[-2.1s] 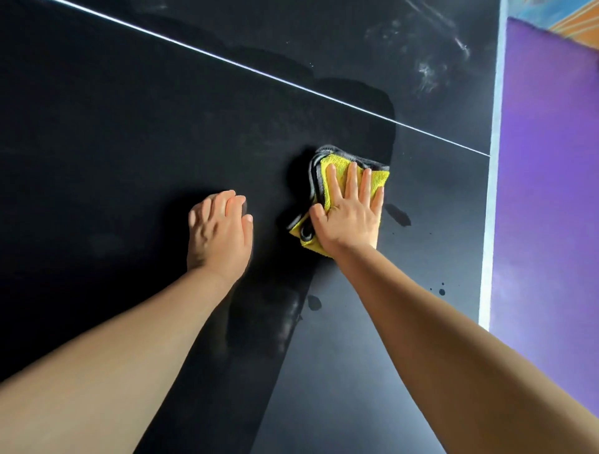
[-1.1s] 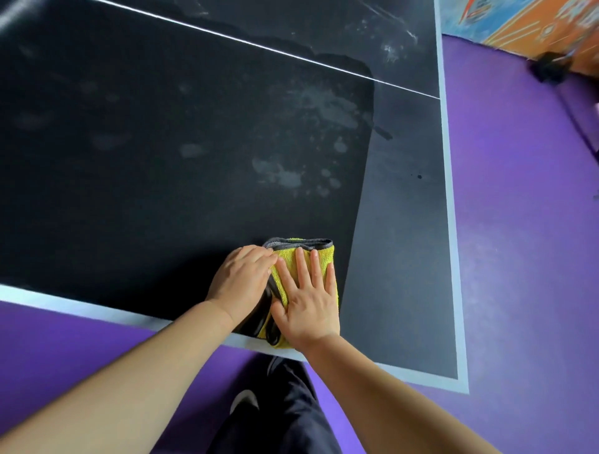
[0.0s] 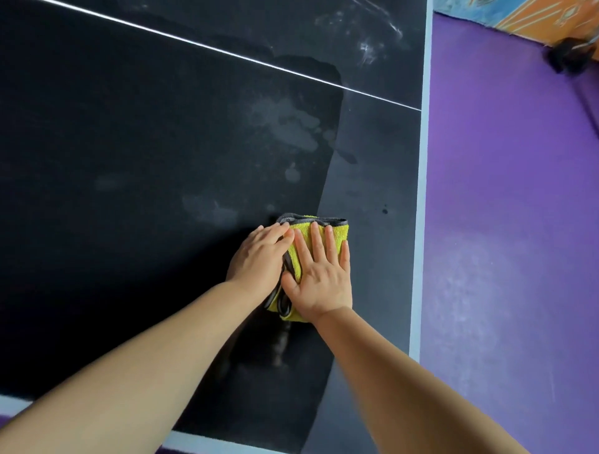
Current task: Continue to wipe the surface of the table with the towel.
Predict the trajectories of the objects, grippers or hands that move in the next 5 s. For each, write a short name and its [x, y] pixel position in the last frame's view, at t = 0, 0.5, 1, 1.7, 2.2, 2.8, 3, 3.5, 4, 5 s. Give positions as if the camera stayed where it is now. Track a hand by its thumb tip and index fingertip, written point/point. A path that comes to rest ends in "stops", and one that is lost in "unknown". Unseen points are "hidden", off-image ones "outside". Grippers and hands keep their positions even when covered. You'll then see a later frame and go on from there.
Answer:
yellow towel with gray trim: [310, 268] [336, 154] [361, 98] [364, 195] [348, 314] [353, 432] [360, 395] [390, 238] [400, 138] [405, 195]
left hand: [276, 243]/[291, 216] [284, 191]/[282, 175] [293, 182]/[280, 175] [296, 181]/[289, 176] [311, 287]/[321, 270] [320, 437]/[320, 388] [316, 390]/[330, 349] [337, 247]/[340, 226] [362, 183]/[349, 169] [366, 180]/[360, 166]
right hand: [286, 268]/[298, 227] [315, 155]/[325, 126] [346, 99]/[355, 76] [347, 199]/[355, 167] [328, 320]/[338, 275] [334, 449]/[347, 389] [331, 397]/[359, 352] [368, 236]/[389, 202] [381, 138]/[401, 111] [389, 199]/[400, 167]

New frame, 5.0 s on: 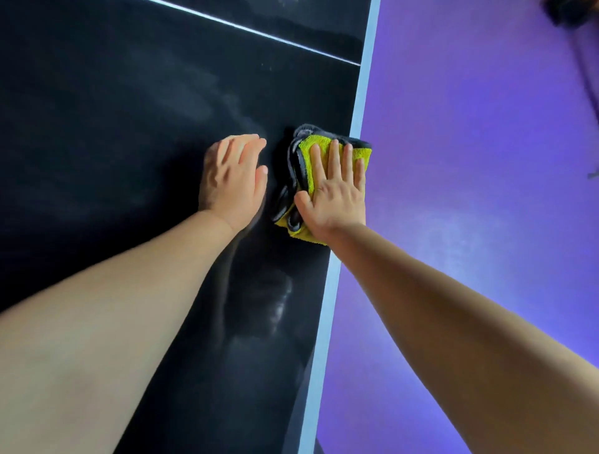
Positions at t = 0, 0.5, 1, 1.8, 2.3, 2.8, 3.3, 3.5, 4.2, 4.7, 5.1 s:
yellow towel with gray trim: [325, 184] [291, 398] outside outside outside outside [66, 453] outside [209, 423] outside outside
left hand: [260, 166]/[257, 146] [189, 357]/[204, 324] outside outside outside outside [11, 439]/[40, 376] [125, 441]/[153, 380] [120, 394]/[140, 351] outside outside
right hand: [302, 190]/[318, 145] [262, 418]/[285, 348] outside outside/[95, 401] outside outside outside/[67, 384] outside/[167, 391] [157, 410]/[213, 349] outside outside

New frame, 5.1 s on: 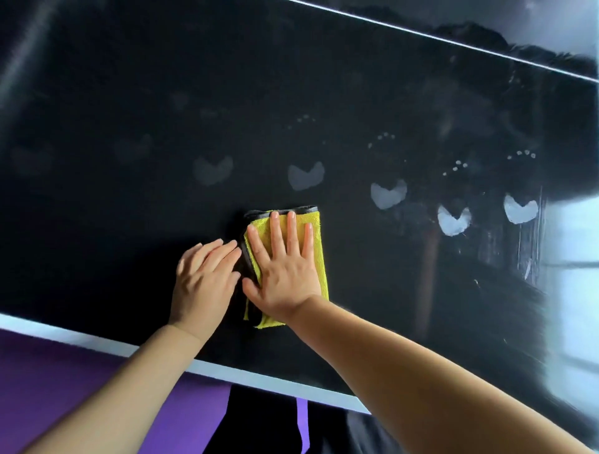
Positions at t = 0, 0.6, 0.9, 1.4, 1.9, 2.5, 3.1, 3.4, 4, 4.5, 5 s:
yellow towel with gray trim: [285, 266] [370, 266] [475, 273] [585, 287] [524, 244] [328, 190] [359, 185] [460, 187] [576, 195] [468, 129] [520, 124]
left hand: [232, 270]/[234, 250] [333, 261]/[328, 258] [449, 259]/[434, 256] [558, 268]/[540, 267] [435, 235]/[444, 228] [271, 201]/[277, 185] [310, 185]/[301, 159] [399, 165]/[384, 136] [426, 150]/[423, 124] [429, 142]/[417, 126] [428, 140]/[416, 126]
right hand: [243, 275]/[254, 225] [341, 270]/[351, 225] [446, 272]/[459, 232] [558, 282]/[578, 246] [494, 238]/[514, 203] [296, 200]/[303, 156] [338, 190]/[335, 152] [440, 187]/[443, 150] [556, 185]/[582, 156] [442, 123]/[454, 87] [501, 124]/[510, 89]

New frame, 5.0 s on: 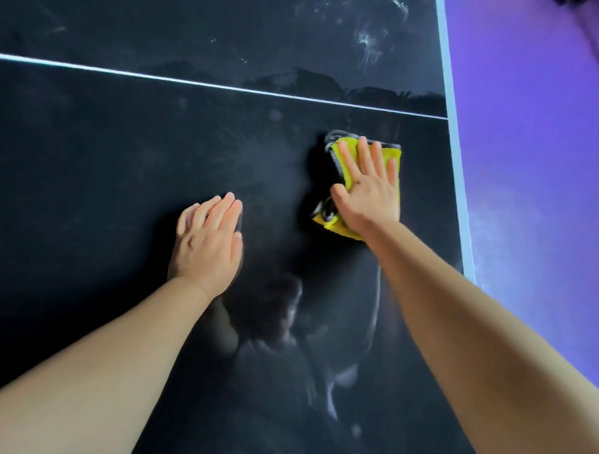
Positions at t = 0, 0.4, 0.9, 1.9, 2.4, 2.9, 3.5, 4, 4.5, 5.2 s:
yellow towel with gray trim: [361, 185] [426, 180] [261, 141] [371, 129] [206, 107] outside [148, 157] [266, 218] [127, 232] outside
left hand: [235, 231]/[233, 207] [236, 229]/[233, 208] [234, 230]/[231, 205] [238, 229]/[236, 206] [42, 180]/[54, 154] outside outside [30, 246]/[51, 222] outside outside
right hand: [338, 187]/[343, 144] [403, 172]/[422, 137] [222, 141]/[231, 97] [346, 121]/[360, 86] [173, 98]/[189, 59] outside [117, 155]/[124, 112] [243, 210]/[265, 172] [100, 219]/[129, 177] outside

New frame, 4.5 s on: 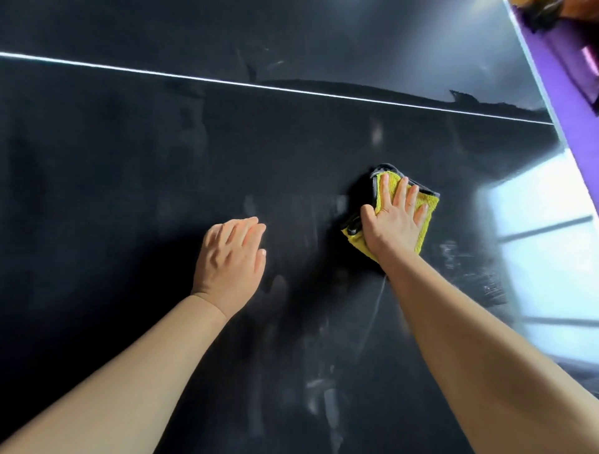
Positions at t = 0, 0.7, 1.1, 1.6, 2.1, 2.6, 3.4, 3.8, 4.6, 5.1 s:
yellow towel with gray trim: [393, 214] [171, 257] [260, 289] [448, 255] [470, 311] [292, 304] [252, 428] [434, 377] [426, 442] outside
left hand: [259, 247]/[255, 232] [97, 300]/[93, 269] [206, 323]/[215, 288] [373, 298]/[392, 270] [327, 338]/[351, 308] [148, 372]/[168, 331] outside/[176, 417] [332, 441]/[346, 391] outside outside
right hand: [369, 207]/[388, 174] [131, 273]/[119, 223] [233, 306]/[217, 262] [430, 256]/[428, 218] [443, 306]/[462, 269] [257, 302]/[269, 252] [216, 448]/[206, 383] [411, 386]/[402, 328] [393, 446]/[407, 382] outside/[131, 451]

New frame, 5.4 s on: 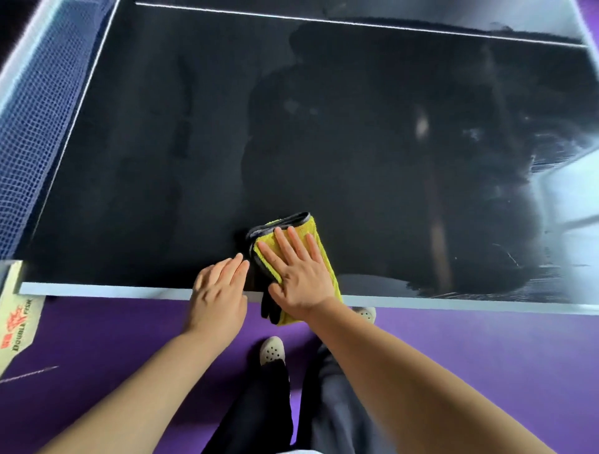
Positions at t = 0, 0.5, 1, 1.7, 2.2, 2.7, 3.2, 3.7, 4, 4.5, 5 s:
yellow towel with gray trim: [294, 268] [440, 280] [496, 224] [511, 104] [561, 155] [591, 251] [476, 287] [329, 276] [320, 270] [243, 260] [74, 261]
left hand: [234, 309]/[238, 269] [343, 286]/[356, 249] [430, 228]/[442, 198] [475, 144]/[482, 118] [493, 168]/[503, 143] [477, 215]/[494, 188] [373, 252]/[391, 221] [206, 287]/[207, 248] [186, 308]/[183, 269] [133, 302]/[120, 264] outside
right hand: [272, 281]/[263, 243] [421, 291]/[411, 249] [481, 235]/[469, 198] [494, 101]/[503, 77] [546, 152]/[562, 128] [576, 243]/outside [459, 275]/[499, 263] [302, 270]/[332, 237] [292, 268]/[316, 234] [212, 277]/[227, 241] [41, 272]/[43, 229]

